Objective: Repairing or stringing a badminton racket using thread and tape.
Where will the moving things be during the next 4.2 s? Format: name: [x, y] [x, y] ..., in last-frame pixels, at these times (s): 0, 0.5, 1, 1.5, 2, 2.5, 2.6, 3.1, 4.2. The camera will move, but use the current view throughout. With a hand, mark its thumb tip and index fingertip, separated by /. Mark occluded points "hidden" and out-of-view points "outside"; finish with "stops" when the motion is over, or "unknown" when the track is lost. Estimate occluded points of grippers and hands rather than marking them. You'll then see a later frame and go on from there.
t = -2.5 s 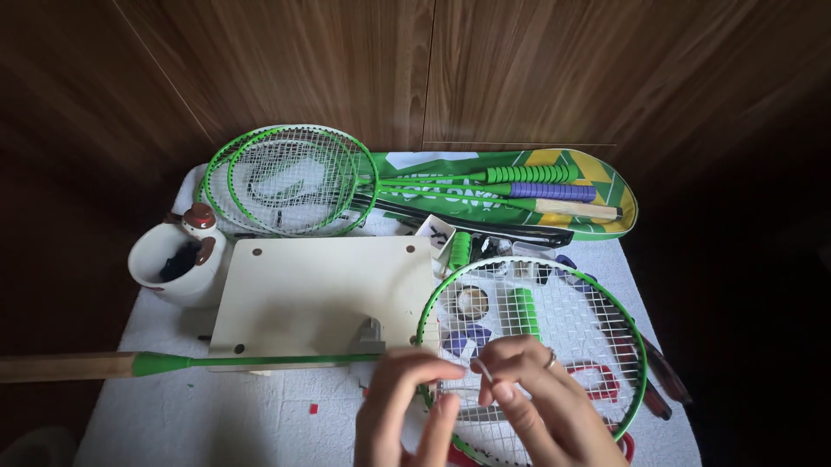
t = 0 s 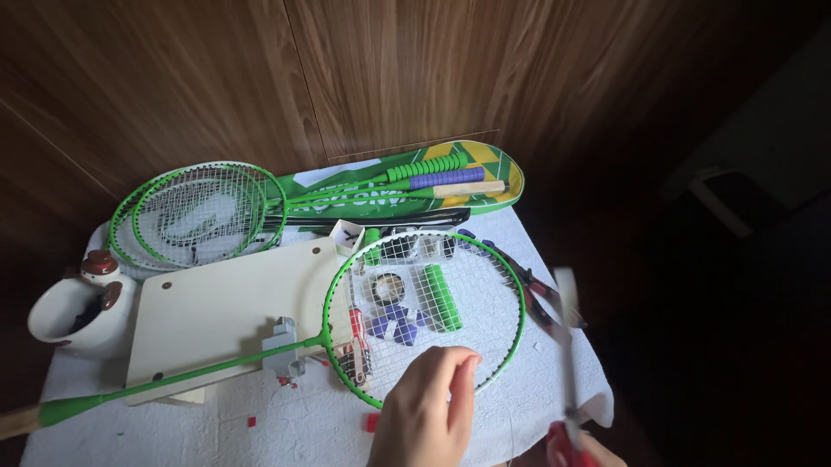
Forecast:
red-handled scissors: hidden hidden [570, 400] [542, 383] [528, 362] stops
thin white racket string: [486, 370] [516, 383] [516, 386] [488, 377] [415, 349] [356, 288] [355, 293] [345, 291] [343, 290]
left hand: [471, 366]/[468, 361] [517, 390]/[512, 391] [508, 383]/[505, 380] [471, 378]/[475, 375] [415, 361]/[414, 346] [317, 275]/[315, 252] [320, 279]/[319, 256] [329, 285]/[330, 272] [331, 288]/[320, 283]

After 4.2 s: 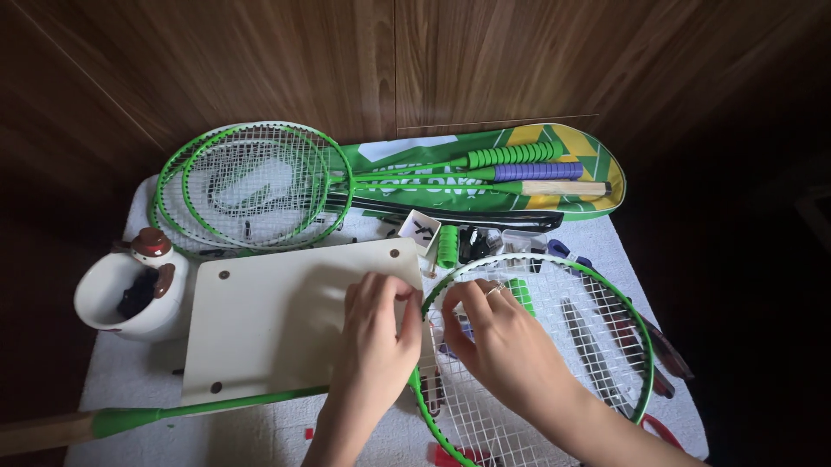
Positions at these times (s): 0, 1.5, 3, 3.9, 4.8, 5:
thin white racket string: [432, 309] [427, 303] [410, 287] [365, 240] [336, 212] [357, 226]
left hand: [416, 302]/[406, 297] [416, 305]/[408, 302] [410, 289]/[404, 285] [338, 240]/[346, 237] [317, 209]/[327, 210] [426, 251]/[420, 194]
right hand: [449, 324]/[456, 303] [444, 322]/[455, 303] [582, 286]/[591, 265] [579, 294]/[587, 266] [583, 290]/[592, 264] [584, 291]/[593, 263]

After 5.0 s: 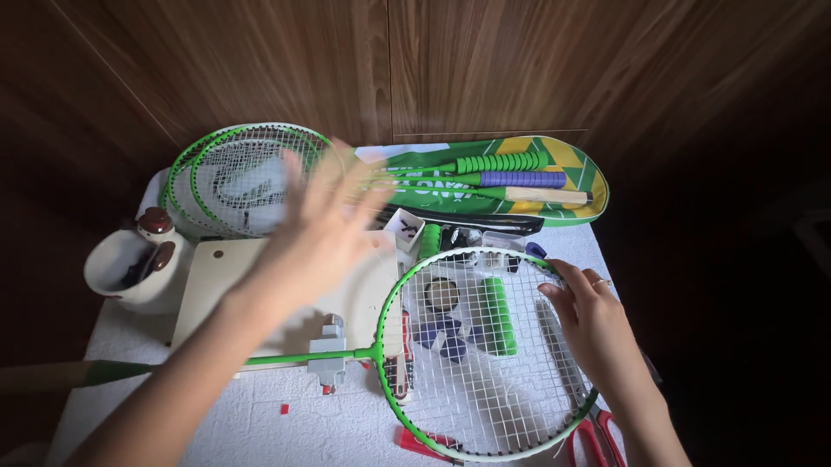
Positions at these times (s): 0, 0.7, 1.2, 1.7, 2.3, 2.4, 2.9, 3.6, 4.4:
thin white racket string: [331, 217] [396, 266] [380, 276] [374, 269] [373, 270] [374, 271] [370, 267] [377, 262] [302, 334]
left hand: [383, 238]/[379, 186] [377, 245]/[377, 274] [370, 248]/[370, 273] [369, 251]/[368, 276] [370, 253]/[368, 277] [369, 252]/[368, 276] [363, 250]/[366, 275] [372, 251]/[370, 265] [276, 372]/[270, 352]
right hand: [542, 289]/[554, 264] [569, 277]/[564, 296] [562, 284]/[565, 271] [450, 373]/[408, 378] [449, 377]/[397, 394] [444, 379]/[396, 394] [441, 366]/[396, 383] [506, 265]/[474, 241] [605, 412]/[611, 381]

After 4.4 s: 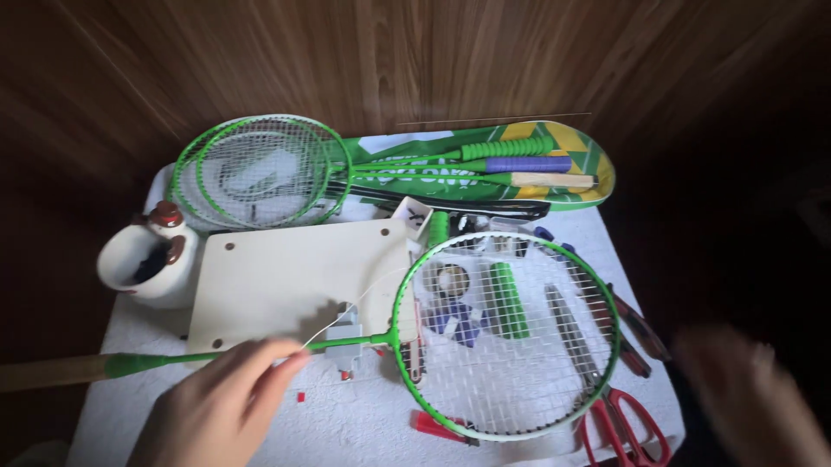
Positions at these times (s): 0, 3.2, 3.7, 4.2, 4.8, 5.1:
thin white racket string: [325, 328] hidden hidden [420, 259] stops

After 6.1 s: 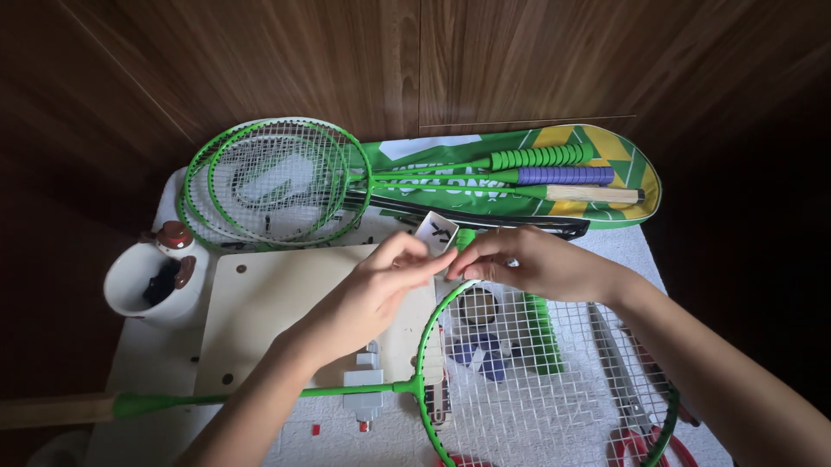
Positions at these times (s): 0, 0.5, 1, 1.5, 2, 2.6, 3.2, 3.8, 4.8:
thin white racket string: [451, 272] [450, 279] [449, 283] [451, 283] [454, 286] [454, 279] [454, 273] [459, 267] [401, 211]
left hand: [420, 285]/[452, 256] [426, 301]/[444, 276] [422, 310]/[441, 282] [428, 305]/[443, 280] [427, 311]/[446, 285] [424, 302]/[448, 275] [428, 300]/[451, 269] [445, 292]/[456, 266] [393, 235]/[398, 206]
right hand: [468, 280]/[451, 276] [467, 277]/[454, 277] [470, 275]/[453, 277] [467, 277]/[452, 275] [467, 277]/[450, 275] [464, 286]/[449, 277] [467, 274]/[455, 268] [467, 268]/[457, 264] outside/[747, 437]

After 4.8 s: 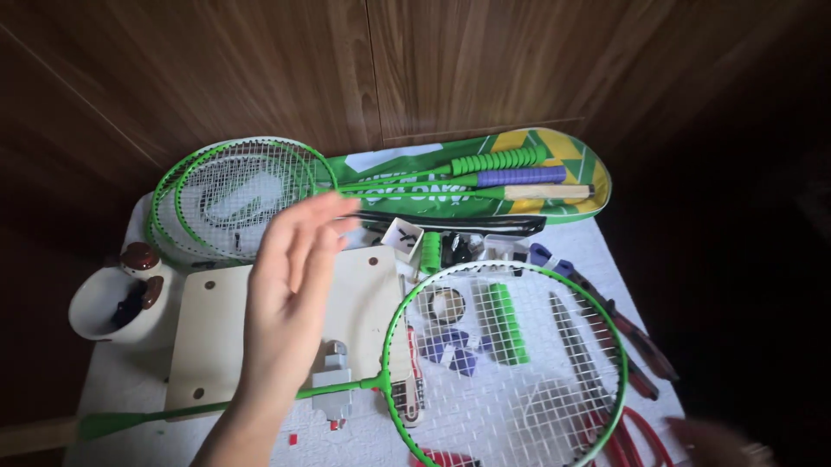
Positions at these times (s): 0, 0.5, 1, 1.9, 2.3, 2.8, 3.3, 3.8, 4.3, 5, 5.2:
red-handled scissors: [601, 400] [625, 408] [581, 390] [451, 337] [785, 424] [594, 401] stops
thin white racket string: [357, 223] [400, 280] [399, 286] [402, 292] [397, 275] [407, 273] [417, 275] [422, 278] [418, 278] [426, 271] [418, 275]
left hand: [350, 246]/[355, 219] [384, 287]/[389, 276] [389, 292]/[387, 288] [391, 296]/[391, 295] [391, 290]/[388, 277] [385, 302]/[392, 275] [385, 302]/[401, 276] [390, 312]/[394, 297] [392, 306]/[401, 280] [402, 301]/[421, 275] [408, 288]/[405, 267]
right hand: [702, 456]/[700, 416] [611, 451]/[632, 428] unknown

